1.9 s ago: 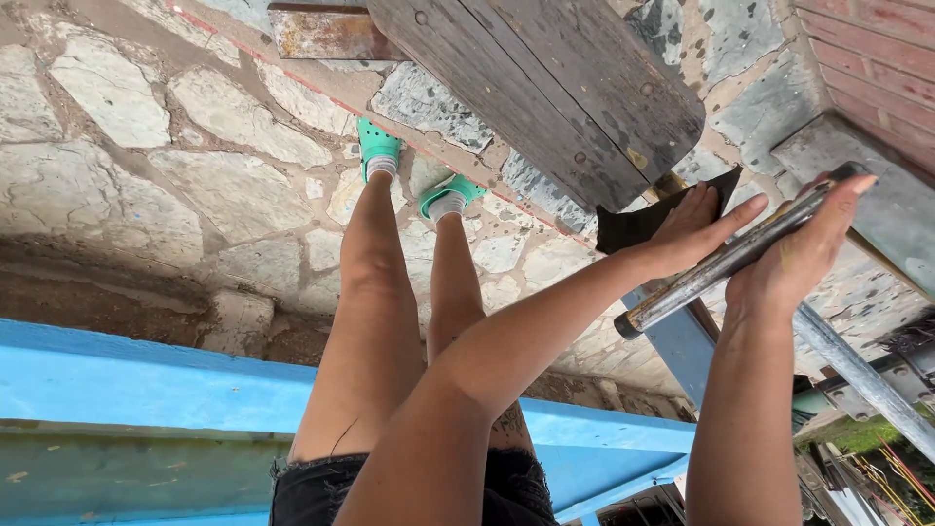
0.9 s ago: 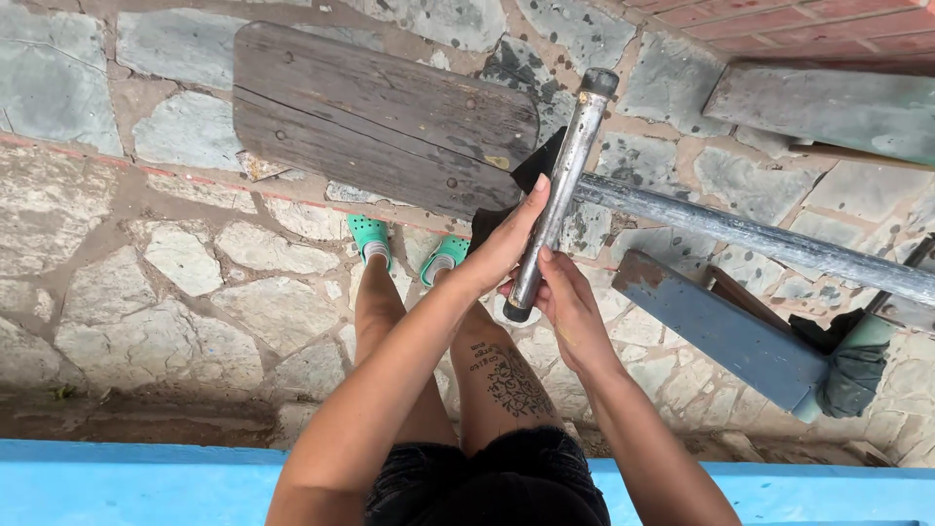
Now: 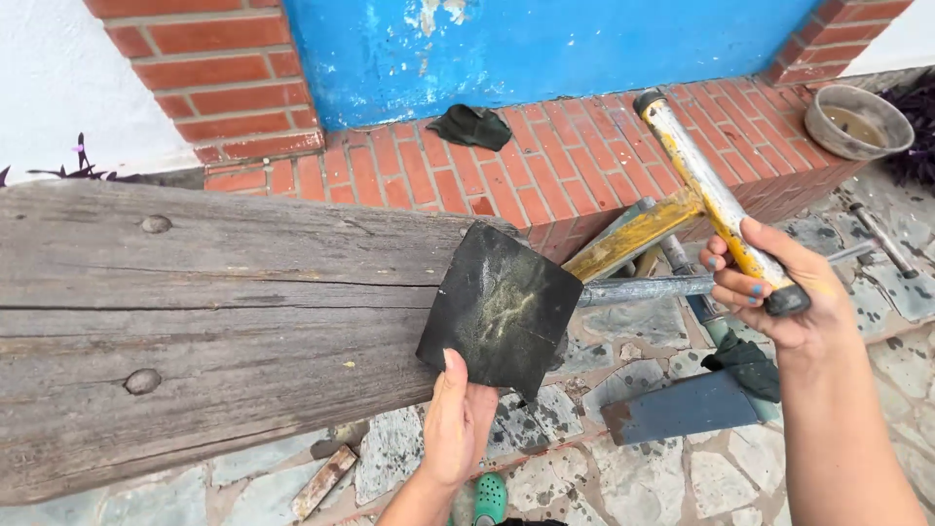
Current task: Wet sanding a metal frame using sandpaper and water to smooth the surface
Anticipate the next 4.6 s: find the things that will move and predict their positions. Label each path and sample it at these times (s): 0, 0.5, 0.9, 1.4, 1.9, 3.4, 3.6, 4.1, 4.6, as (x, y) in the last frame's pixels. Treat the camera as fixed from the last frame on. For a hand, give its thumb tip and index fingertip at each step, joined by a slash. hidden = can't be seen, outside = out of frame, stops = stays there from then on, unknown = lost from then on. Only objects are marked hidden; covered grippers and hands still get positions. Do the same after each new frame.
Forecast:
black sandpaper sheet: (500, 310) (540, 367) (631, 359) (691, 310) (789, 164) (711, 123) (702, 121) (702, 125) (727, 208)
left hand: (446, 359)/(466, 403) (497, 362)/(543, 353) (584, 331)/(618, 328) (640, 296)/(651, 291) (648, 305)/(672, 294) (574, 359)/(579, 336) (565, 360)/(571, 353) (561, 356)/(533, 401) (559, 403)/(523, 373)
right hand: (745, 226)/(721, 251) (676, 378)/(625, 370) (710, 354)/(646, 347) (734, 303)/(707, 293) (854, 185)/(815, 138) (669, 274)/(653, 154) (662, 246)/(648, 143) (675, 244)/(648, 148) (759, 294)/(685, 230)

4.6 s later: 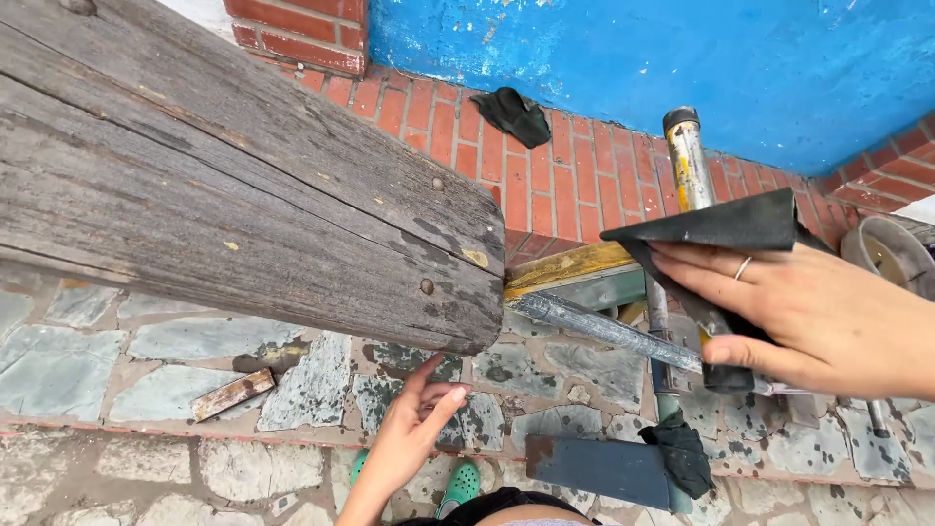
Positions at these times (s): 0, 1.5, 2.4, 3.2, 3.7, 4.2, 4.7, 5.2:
black sandpaper sheet: (709, 248) (637, 423) (648, 184) (674, 234) (658, 174) (665, 195) (676, 190) (695, 214)
left hand: (460, 392)/(442, 351) (621, 431)/(625, 414) (749, 200)/(667, 142) (779, 270)/(684, 189) (764, 201)/(680, 137) (749, 221)/(668, 144) (773, 200)/(659, 136) (798, 229)/(686, 157)
right hand: (704, 352)/(656, 258) (727, 404)/(697, 363) (713, 410)/(702, 363) (723, 379)/(725, 340) (731, 398)/(737, 363) (741, 407)/(750, 364) (708, 401)/(711, 361) (698, 402)/(708, 351)

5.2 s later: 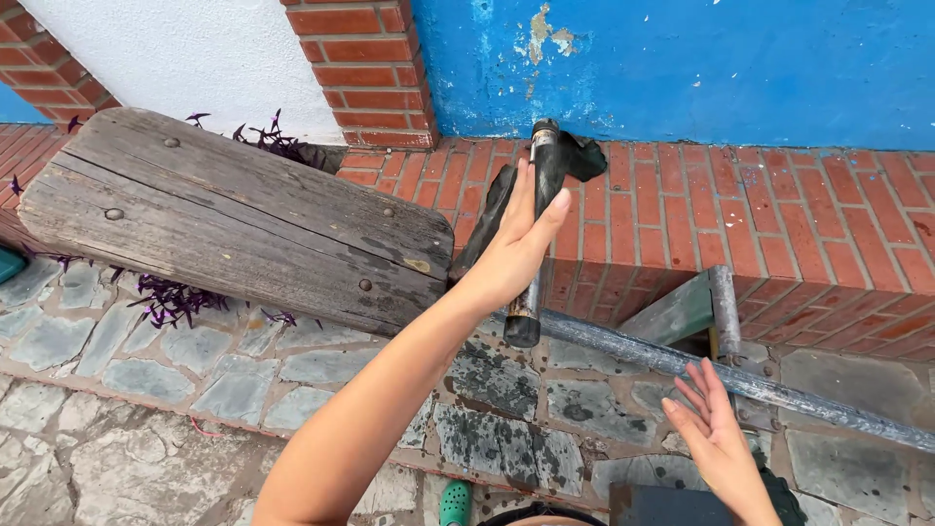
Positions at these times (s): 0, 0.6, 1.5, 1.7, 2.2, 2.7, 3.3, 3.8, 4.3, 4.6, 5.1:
black sandpaper sheet: (514, 202) (532, 173) (515, 205) (503, 187) (501, 191) (514, 181) (520, 171) (506, 236) (507, 206) (508, 218) (514, 197)
left hand: (563, 197)/(532, 159) (561, 181)/(519, 151) (532, 217)/(511, 200) (528, 190)/(506, 184) (523, 197)/(505, 193) (535, 193)/(512, 184) (530, 189)/(522, 163) (540, 255)/(529, 189) (545, 214)/(551, 164) (538, 208)/(541, 164) (543, 181)/(547, 155)
right hand: (674, 406)/(705, 356) (666, 427)/(699, 378) (670, 417)/(711, 370) (666, 417)/(707, 373) (673, 423)/(715, 388) (674, 419)/(717, 378) (674, 419)/(718, 376) (649, 407)/(699, 364) (656, 393)/(716, 359) (667, 397)/(728, 363) (672, 391)/(739, 367)

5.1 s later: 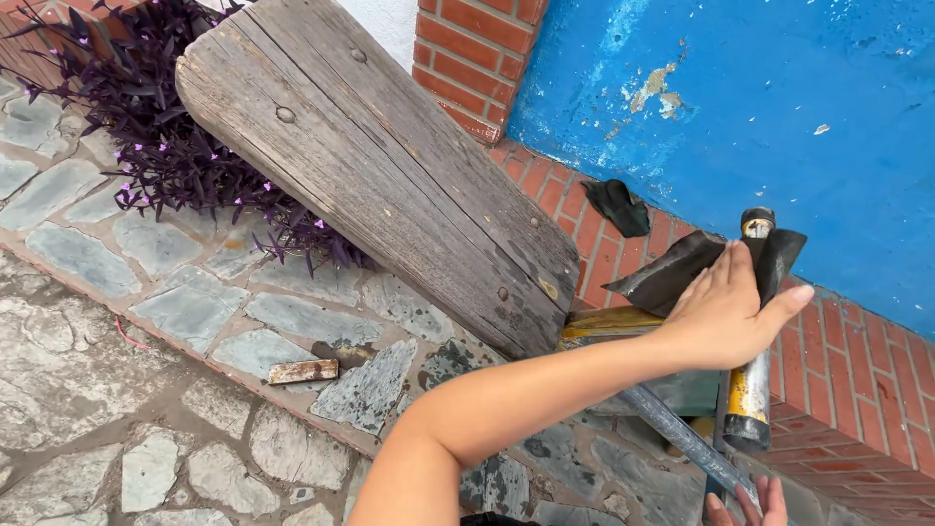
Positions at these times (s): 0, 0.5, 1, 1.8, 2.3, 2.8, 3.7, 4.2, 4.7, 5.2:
black sandpaper sheet: (709, 273) (728, 277) (749, 316) (702, 262) (706, 283) (700, 276) (706, 266) (677, 316) (683, 279) (681, 302)
left hand: (804, 288)/(740, 242) (821, 316)/(782, 254) (845, 385)/(833, 306) (773, 303)/(763, 248) (826, 354)/(766, 259) (834, 373)/(763, 263) (789, 331)/(782, 267) (715, 392)/(725, 328) (776, 406)/(754, 293) (795, 395)/(728, 288)
right hand: (710, 489)/(777, 487) (686, 504)/(749, 483) outside/(755, 515) outside (672, 523)/(729, 498) outside/(750, 510) outside outside outside (695, 516)/(730, 488)

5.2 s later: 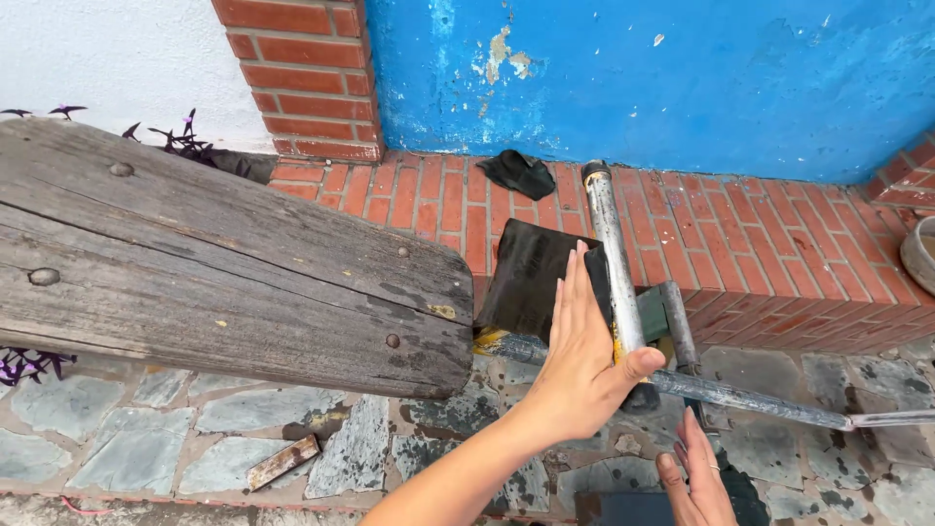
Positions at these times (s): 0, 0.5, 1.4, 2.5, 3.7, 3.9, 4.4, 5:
black sandpaper sheet: (544, 282) (595, 261) (590, 282) (582, 313) (608, 319) (600, 239) (564, 306) (572, 287)
left hand: (655, 338)/(586, 246) (664, 331)/(614, 235) (628, 297)/(574, 242) (623, 323)/(582, 258) (674, 366)/(615, 272) (661, 266)/(586, 210) (583, 311)/(585, 273) (615, 308)/(619, 255)
right hand: (661, 448)/(685, 405) (662, 434)/(675, 388) (699, 468)/(698, 410) (722, 466)/(716, 407) (711, 451)/(713, 392) (717, 454)/(716, 394) (742, 443)/(746, 388) (729, 455)/(740, 406)

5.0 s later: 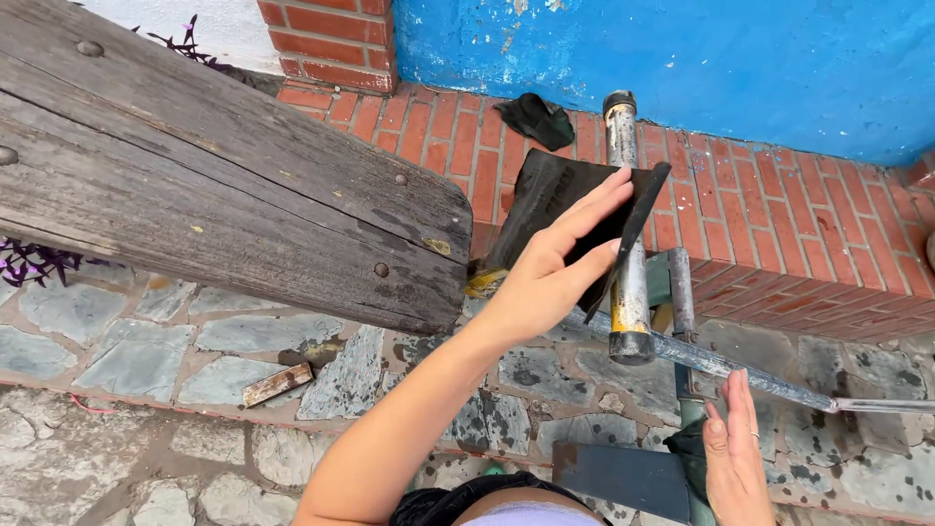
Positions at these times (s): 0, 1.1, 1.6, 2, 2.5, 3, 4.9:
black sandpaper sheet: (577, 222) (578, 214) (556, 189) (542, 194) (550, 217) (548, 217) hidden
left hand: (622, 247)/(636, 190) (674, 247)/(680, 164) (649, 212)/(647, 133) (635, 180)/(617, 124) (657, 244)/(626, 149) (666, 185)/(614, 123) unknown
right hand: (715, 418)/(734, 372) (650, 429)/(692, 382) (670, 420)/(718, 374) (651, 408)/(682, 367) (659, 408)/(686, 374) (659, 407)/(681, 375) unknown

